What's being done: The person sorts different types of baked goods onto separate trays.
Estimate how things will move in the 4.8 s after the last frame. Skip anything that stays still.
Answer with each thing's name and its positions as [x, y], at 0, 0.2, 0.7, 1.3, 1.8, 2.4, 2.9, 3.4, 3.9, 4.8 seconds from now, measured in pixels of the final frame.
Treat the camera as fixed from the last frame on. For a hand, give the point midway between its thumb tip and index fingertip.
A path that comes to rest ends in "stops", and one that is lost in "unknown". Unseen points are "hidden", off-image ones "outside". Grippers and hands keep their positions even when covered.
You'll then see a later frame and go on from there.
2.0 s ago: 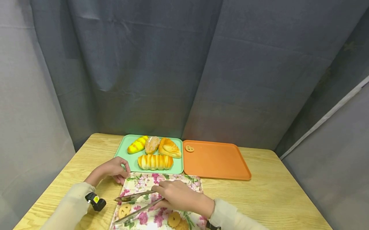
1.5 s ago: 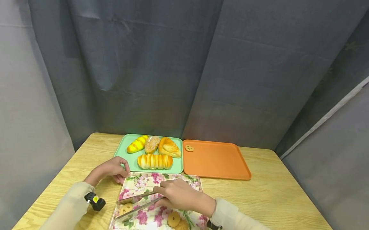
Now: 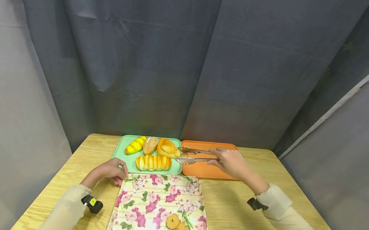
metal tongs: [203, 156] [211, 148] [220, 146] [216, 149] [215, 149] [214, 149] [213, 151] [205, 171] [193, 195] [186, 197]
smiley face cookie: [184, 155] [194, 146] [204, 142] [201, 146] [200, 147] stops
round cookie with center hole: [172, 221] [172, 221] [172, 221] [172, 221] [172, 221] [172, 221] [172, 221] [172, 221] [172, 221] [169, 209]
right hand: [212, 158] [219, 151] [226, 148] [222, 151] [221, 152] [220, 150] [218, 153] [211, 171] [203, 192] [195, 193]

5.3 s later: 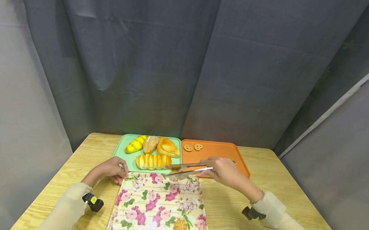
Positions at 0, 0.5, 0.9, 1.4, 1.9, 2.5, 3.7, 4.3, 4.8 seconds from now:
metal tongs: [197, 168] [217, 147] [224, 146] [226, 148] [226, 150] [225, 150] [214, 158] [201, 193] [196, 202]
round cookie with center hole: [176, 171] [200, 142] [209, 141] [210, 145] [210, 148] stops
right hand: [204, 168] [223, 149] [230, 148] [232, 150] [231, 152] [230, 152] [222, 160] [210, 186] [205, 197]

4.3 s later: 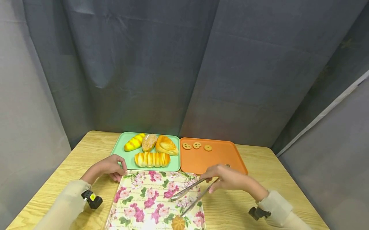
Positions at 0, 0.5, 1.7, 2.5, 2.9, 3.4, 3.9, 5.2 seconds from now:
metal tongs: [199, 190] [195, 199] [190, 188] [217, 154] [221, 153] [218, 152] [213, 151] [207, 149]
ridged swirl cookie: [178, 223] [178, 223] [172, 204] [195, 159] [201, 155] [199, 155] [193, 154] [189, 154]
right hand: [208, 184] [203, 194] [202, 181] [225, 153] [229, 151] [224, 151] [218, 150] [214, 150]

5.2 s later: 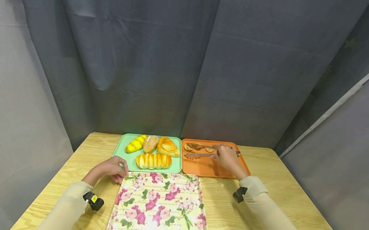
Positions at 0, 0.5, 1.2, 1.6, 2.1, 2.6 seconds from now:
metal tongs: [209, 151] [217, 159] [226, 178] [229, 183] [230, 186] [230, 188]
right hand: [215, 151] [224, 160] [236, 177] [239, 183] [240, 186] [238, 186]

